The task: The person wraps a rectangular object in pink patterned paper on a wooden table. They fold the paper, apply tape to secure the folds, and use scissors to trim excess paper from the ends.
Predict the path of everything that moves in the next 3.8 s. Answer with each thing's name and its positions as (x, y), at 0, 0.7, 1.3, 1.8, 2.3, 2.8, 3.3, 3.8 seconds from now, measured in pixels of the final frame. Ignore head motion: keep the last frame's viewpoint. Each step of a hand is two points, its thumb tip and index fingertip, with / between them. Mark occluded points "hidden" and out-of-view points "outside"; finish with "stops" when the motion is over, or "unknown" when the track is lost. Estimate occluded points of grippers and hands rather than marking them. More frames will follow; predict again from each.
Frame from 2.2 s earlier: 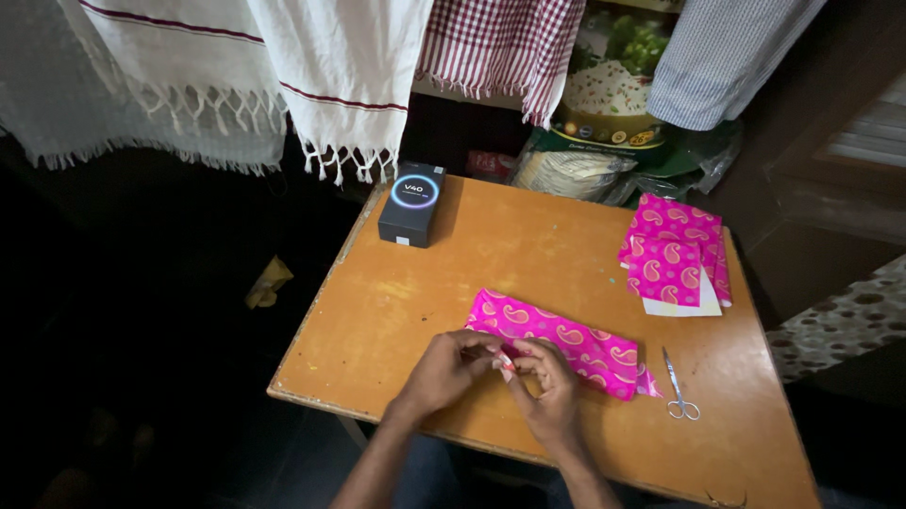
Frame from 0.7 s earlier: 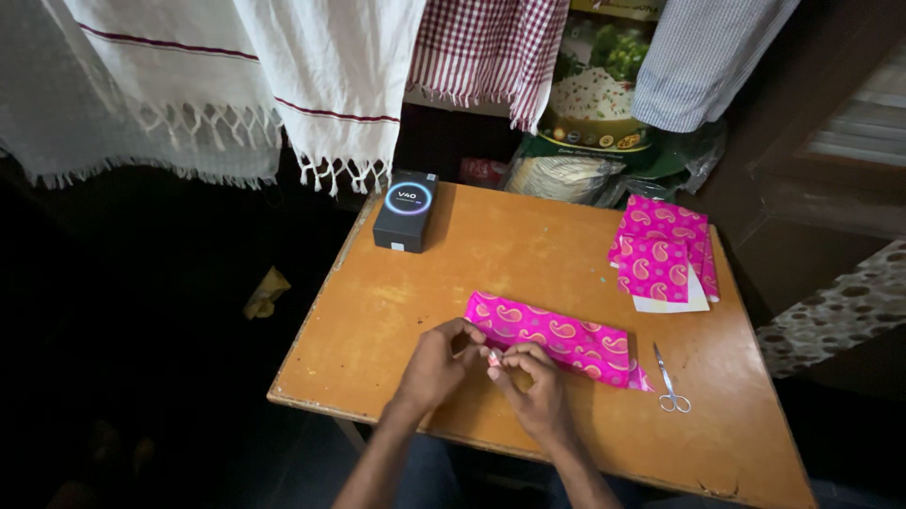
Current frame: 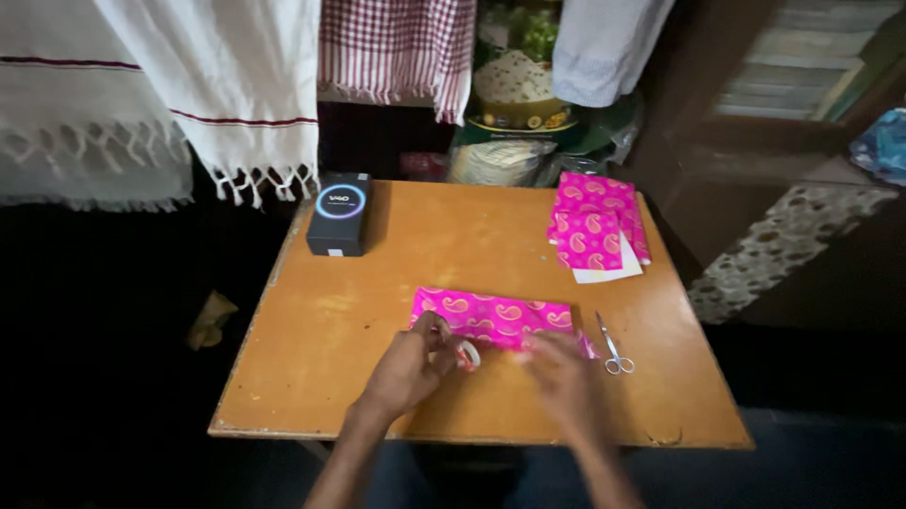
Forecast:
small tape roll: (467, 356) (461, 342) (475, 361) (465, 371) (453, 346) (433, 340) hidden hidden
small metal scissors: (613, 349) (613, 345) (584, 350) (572, 363) (496, 370) (501, 369) (479, 353) (464, 348)
left hand: (464, 346)/(457, 338) (454, 351)/(430, 334) (449, 338)/(450, 342) (455, 378)/(439, 356) (438, 355)/(423, 339) (423, 353)/(403, 331) (422, 334)/(417, 311) (425, 339)/(422, 316)
right hand: (520, 359)/(528, 340) (616, 356)/(623, 334) (586, 363)/(598, 350) (578, 360)/(579, 365) (510, 381)/(498, 373) (526, 365)/(502, 355) (489, 393)/(494, 361) (490, 374)/(485, 333)

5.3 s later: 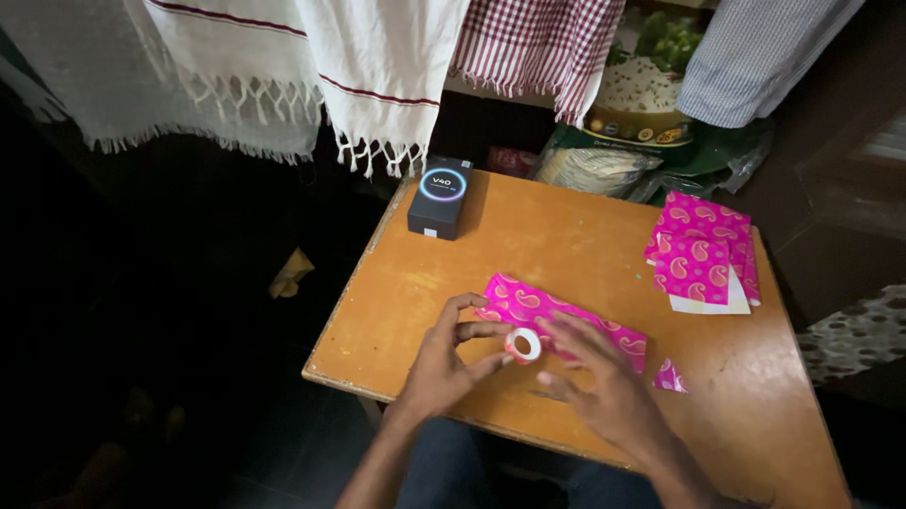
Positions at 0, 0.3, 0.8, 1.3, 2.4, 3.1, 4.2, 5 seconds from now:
small tape roll: (522, 345) (524, 346) (476, 330) (440, 338) stops
left hand: (511, 360)/(490, 302) (509, 351)/(493, 300) (455, 340)/(437, 304) (399, 320)/(402, 296) (473, 341)/(486, 314) (483, 301)/(488, 288) (497, 303)/(489, 287) (492, 306)/(489, 293)
right hand: (544, 376)/(543, 326) (528, 363)/(530, 347) (477, 347)/(479, 332) (458, 342)/(461, 313) (547, 326)/(544, 330) (511, 292)/(515, 293) stops

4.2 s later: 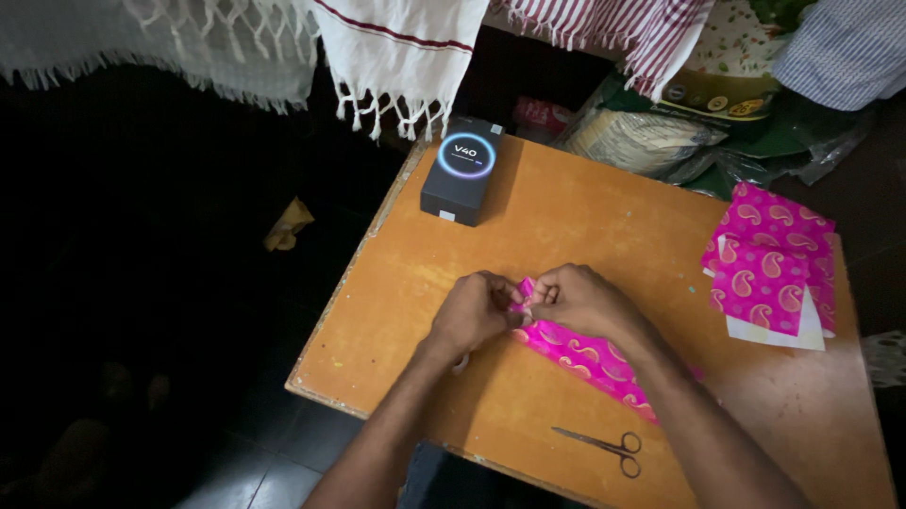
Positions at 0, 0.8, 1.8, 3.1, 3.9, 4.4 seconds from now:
pink paisley wrapped package: (589, 352) (594, 358) (595, 354) (601, 358) (592, 357) (624, 383)
left hand: (525, 322)/(516, 300) (517, 323)/(515, 306) (518, 321)/(516, 309) (506, 338)/(514, 310) (506, 330)/(512, 303) (558, 330)/(582, 313)
right hand: (534, 310)/(540, 309) (537, 306)/(543, 304) (546, 305)/(554, 304) (528, 313)/(541, 287) (572, 303)/(574, 287) (685, 410)/(733, 392)

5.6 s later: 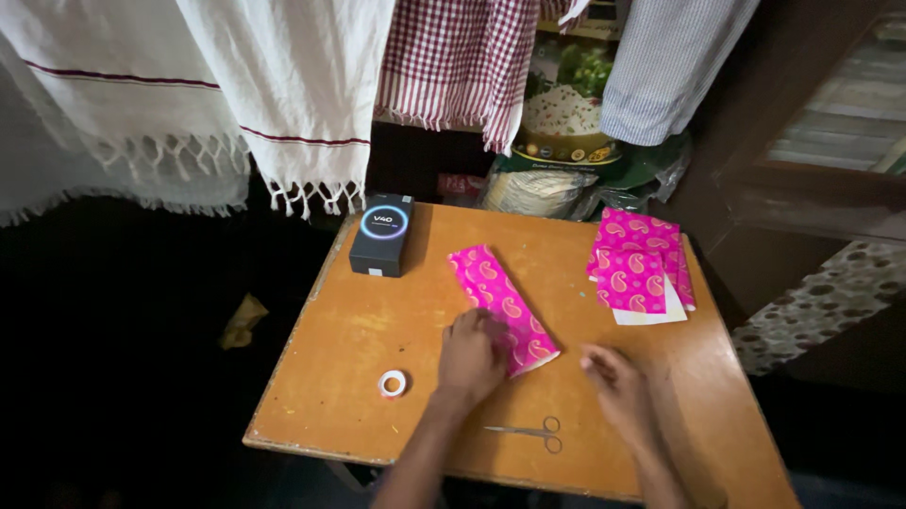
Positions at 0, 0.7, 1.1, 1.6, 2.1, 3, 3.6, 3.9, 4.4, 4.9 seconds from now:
pink paisley wrapped package: (503, 310) (512, 335) (511, 331) (516, 330) stops
small metal scissors: (532, 431) (532, 431) (532, 431) (532, 431) (532, 431) (532, 431) (540, 435) (560, 424) (592, 430) (578, 423)
left hand: (503, 352)/(506, 329) (506, 340)/(506, 324) (510, 349)/(507, 323) (489, 345)/(489, 327) (484, 389)/(489, 385) (492, 401)/(496, 377) (513, 429)/(515, 419) (526, 398)/(528, 393) (537, 399)/(540, 377) (533, 397)/(537, 388)
right hand: (585, 364)/(584, 350) (540, 343)/(536, 327) (532, 347)/(530, 329) (588, 338)/(573, 332) (552, 432)/(555, 416) (561, 446)/(558, 433) (555, 445)/(559, 438) (585, 423)/(563, 426) (606, 446)/(596, 457) (587, 433)/(581, 450)

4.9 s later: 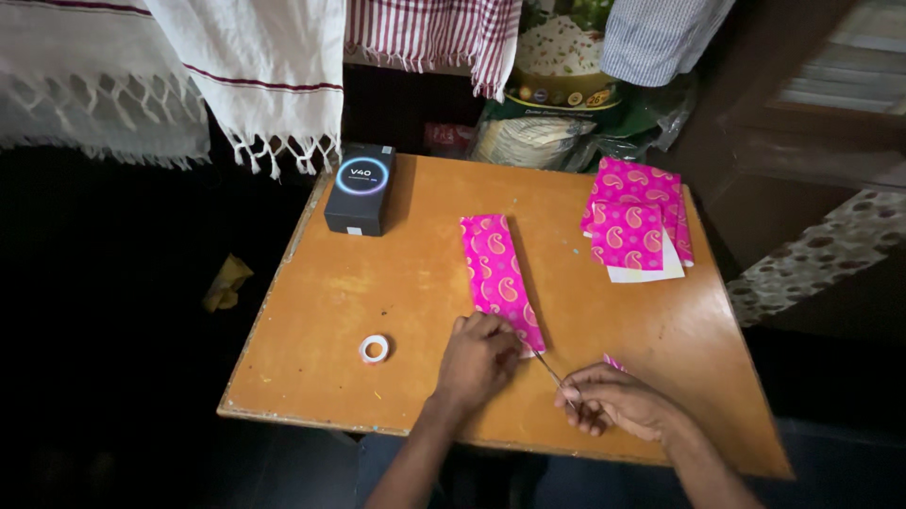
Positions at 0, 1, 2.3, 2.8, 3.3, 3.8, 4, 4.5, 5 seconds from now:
small metal scissors: (559, 382) (555, 373) (546, 364) (552, 380) (516, 388) (502, 381) (501, 380) (496, 383) (497, 373)
left hand: (514, 358)/(518, 349) (512, 357)/(514, 348) (511, 356)/(512, 347) (508, 361)/(508, 328) (496, 360)/(491, 339) (493, 360)/(493, 348) stops
right hand: (568, 391)/(562, 407) (559, 384)/(561, 393) (539, 371)/(542, 379) (563, 395)/(563, 404) (527, 402)/(511, 412) (504, 387)/(490, 396) (501, 386)/(488, 396) (493, 388)/(489, 398) (494, 383)/(490, 389)

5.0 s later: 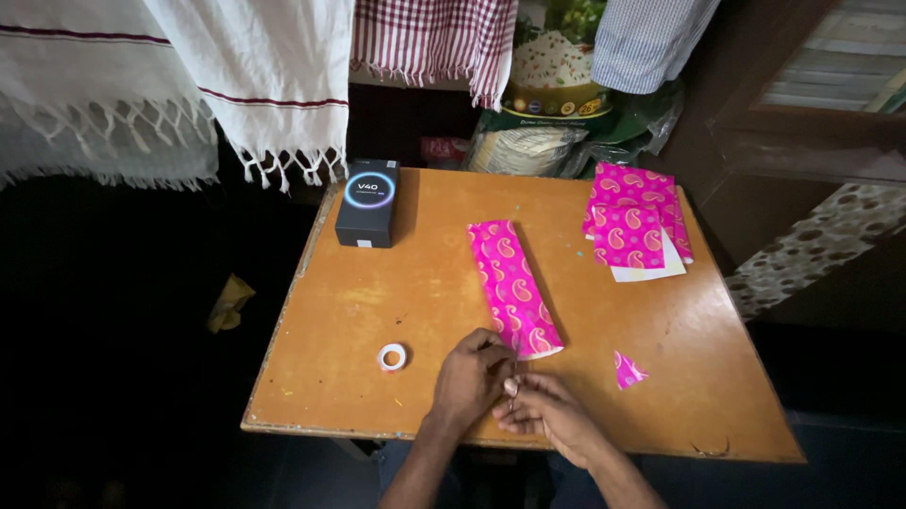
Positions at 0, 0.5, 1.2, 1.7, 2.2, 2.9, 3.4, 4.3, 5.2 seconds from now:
small metal scissors: (514, 376) (514, 370) (515, 362) (514, 358) (514, 356) (573, 319) (549, 332) (543, 316) (642, 351)
small pink paper scrap: hidden hidden hidden hidden hidden hidden (527, 336) (519, 333) (599, 360)
left hand: (509, 365)/(511, 355) (508, 364)/(511, 352) (509, 366)/(509, 352) (509, 364)/(509, 353) (508, 362)/(508, 351) (525, 362)/(522, 324) (517, 356)/(516, 315) (518, 355)/(509, 304) (489, 334)/(496, 316)
right hand: (512, 386)/(507, 393) (513, 377)/(505, 384) (514, 370)/(504, 375) (514, 366)/(505, 369) (513, 362)/(503, 368) (563, 344)/(564, 331) (538, 350)/(537, 342) (529, 337)/(532, 331) (655, 376)/(659, 368)

